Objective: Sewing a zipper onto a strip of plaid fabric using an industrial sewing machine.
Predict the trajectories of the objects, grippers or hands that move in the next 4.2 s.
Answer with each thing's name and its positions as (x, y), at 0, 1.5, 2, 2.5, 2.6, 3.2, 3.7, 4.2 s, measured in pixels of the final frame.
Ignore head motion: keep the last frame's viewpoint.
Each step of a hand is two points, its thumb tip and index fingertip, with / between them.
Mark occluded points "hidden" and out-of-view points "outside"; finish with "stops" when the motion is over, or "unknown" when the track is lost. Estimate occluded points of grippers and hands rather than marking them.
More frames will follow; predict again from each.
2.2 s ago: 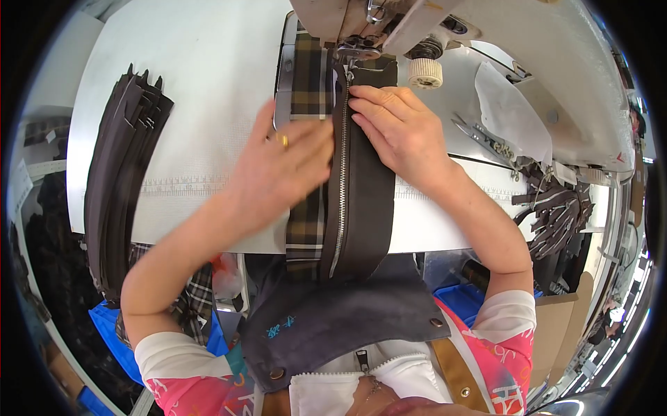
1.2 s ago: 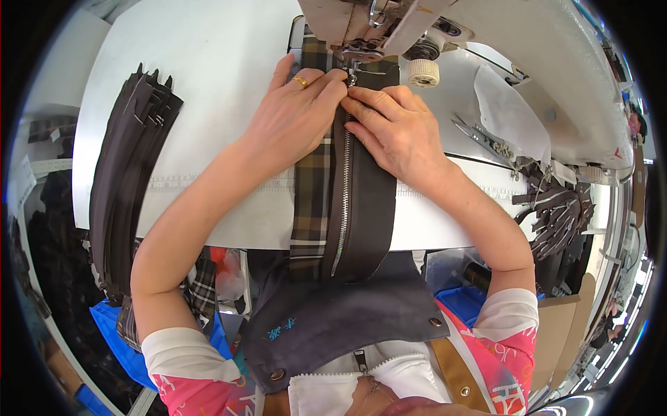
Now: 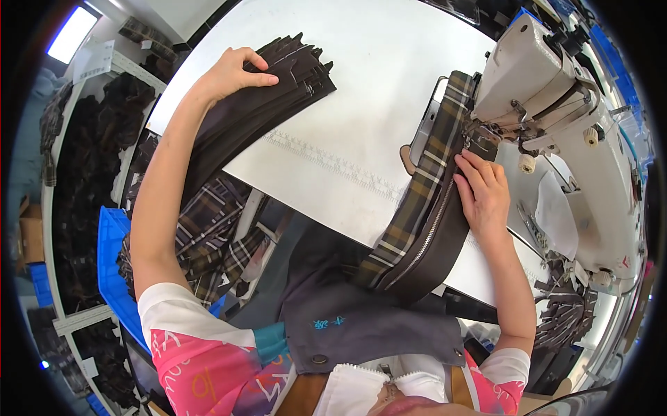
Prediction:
dark brown fabric strip: (250, 104) (398, 200) (397, 194) stops
left hand: (268, 75)/(254, 67) (425, 153)/(449, 147) (426, 151)/(447, 147) (426, 148)/(446, 141) (426, 151)/(449, 142) (418, 151)/(453, 152) (422, 155)/(451, 152) (421, 155)/(453, 153)
right hand: (457, 176)/(460, 157) (448, 178)/(456, 162) (446, 182)/(457, 166) (446, 181)/(458, 165) (448, 181)/(458, 165) (473, 161)/(465, 149) (456, 178)/(468, 155) (456, 178)/(468, 154)

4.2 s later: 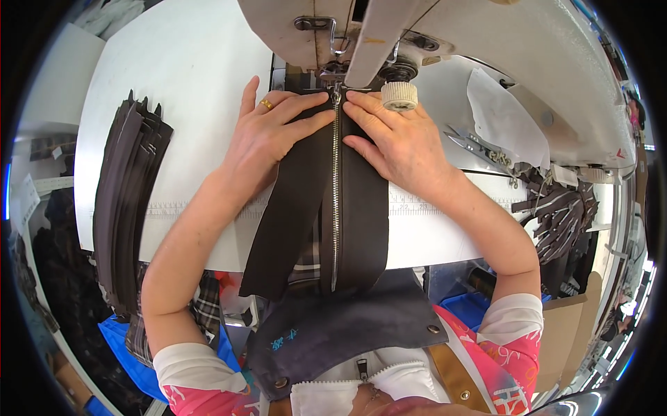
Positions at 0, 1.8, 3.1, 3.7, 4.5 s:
dark brown fabric strip: (294, 193) (284, 183) (294, 194) stops
right hand: (350, 139)/(350, 105) (451, 144)/(445, 118) (344, 95)/(346, 82) (345, 95)/(353, 83) (343, 90)/(350, 74)

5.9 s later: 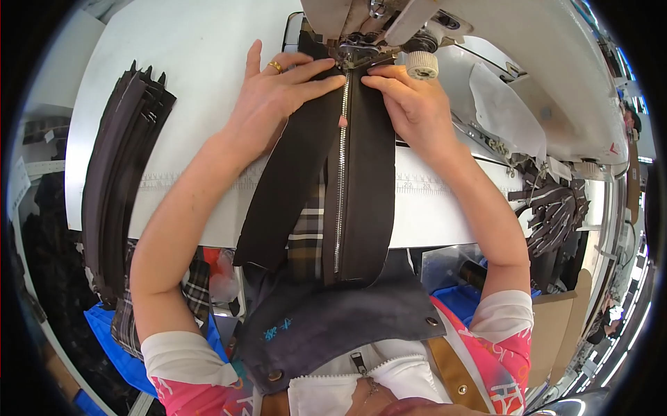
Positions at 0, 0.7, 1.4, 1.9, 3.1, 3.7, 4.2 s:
plaid fabric panel with zipper: (345, 156) (345, 163) (350, 175) (350, 161) (350, 159) (351, 129) (351, 112)
dark brown fabric strip: (294, 161) (291, 158) (300, 203) (317, 161) (318, 163) (319, 144) (319, 112)
left hand: (308, 99)/(338, 82) (269, 210)/(311, 198) (280, 207)/(308, 183) (306, 218)/(327, 199) (335, 134)/(337, 98) (342, 132)/(342, 88) (335, 125)/(339, 90)
right hand: (385, 96)/(367, 80) (372, 220)/(357, 196) (357, 249)/(344, 222) (357, 249)/(345, 221) (356, 257)/(340, 227) (355, 245)/(340, 214) (363, 220)/(340, 201)

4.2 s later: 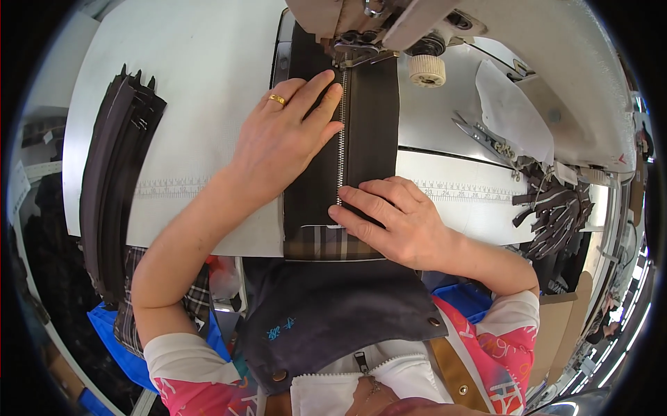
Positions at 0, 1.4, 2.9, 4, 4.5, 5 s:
plaid fabric panel with zipper: (349, 114) (344, 135) (366, 80) (342, 90) (334, 110) (314, 140)
dark brown fabric strip: (315, 114) (311, 51) hidden hidden hidden hidden
left hand: (332, 127)/(336, 91) (319, 109)/(329, 87) (323, 67)/(323, 61) (324, 68)/(325, 65) (327, 68)/(327, 67) (326, 71)/(329, 69)
right hand: (362, 227)/(337, 208) (374, 114)/(344, 95) (319, 122)/(326, 110) (321, 133)/(317, 121) (342, 163)/(334, 145) (321, 164)/(320, 111)

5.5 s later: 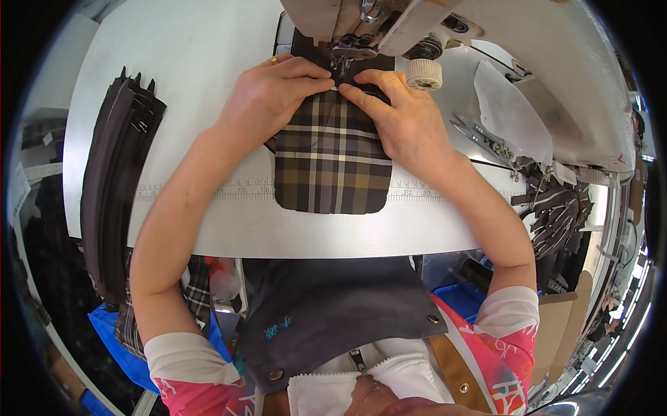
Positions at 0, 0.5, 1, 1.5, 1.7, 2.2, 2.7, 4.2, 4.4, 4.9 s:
plaid fabric panel with zipper: (333, 130) (335, 122) (333, 118) (332, 120) (337, 110) (342, 102) (278, 157) (164, 383) (171, 370) hidden
dark brown fabric strip: (310, 48) (310, 41) hidden hidden hidden (248, 21) (233, 143) (153, 391) (163, 380) hidden
metal thread snips: (482, 138) (482, 138) (482, 138) (482, 138) (482, 138) (504, 129) (367, 175) (457, 195) hidden hidden
left hand: (304, 89)/(327, 81) (309, 81)/(330, 76) (307, 75)/(327, 71) (305, 80)/(323, 77) (301, 70)/(313, 61) (306, 86)/(302, 90) (279, 245)/(276, 244) (132, 394)/(129, 386) (130, 366)/(119, 369) (157, 258)/(150, 248)
right hand: (375, 114)/(346, 87) (372, 105)/(343, 82) (371, 97)/(343, 75) (373, 101)/(346, 80) (427, 116)/(415, 89) (506, 129)/(507, 119) (375, 178)/(374, 161) (346, 187)/(319, 159) (353, 176)/(335, 142) (361, 171)/(349, 151)

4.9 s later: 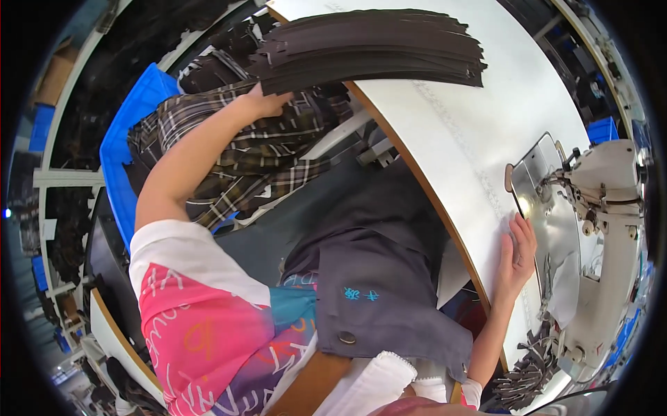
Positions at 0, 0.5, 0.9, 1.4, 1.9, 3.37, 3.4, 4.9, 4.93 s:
plaid fabric panel with open slot: (224, 114) (237, 116) (221, 104) (499, 231) (526, 216) (500, 218) (500, 220) (490, 205) (492, 207)
left hand: (275, 111)/(279, 99) (262, 109)/(259, 98) (219, 80)/(218, 82) (525, 189)/(546, 191) (634, 126)/(632, 115) (519, 188)/(526, 179) (517, 190)/(526, 181) (508, 180)/(525, 177) (509, 181)/(525, 177)
right hand: (506, 236)/(511, 222) (502, 237)/(506, 223) (502, 237)/(505, 225) (522, 204)/(538, 168) (587, 216)/(591, 200) (540, 215)/(541, 209) (541, 208)/(541, 203) (536, 359)/(537, 354) (536, 361)/(537, 355)

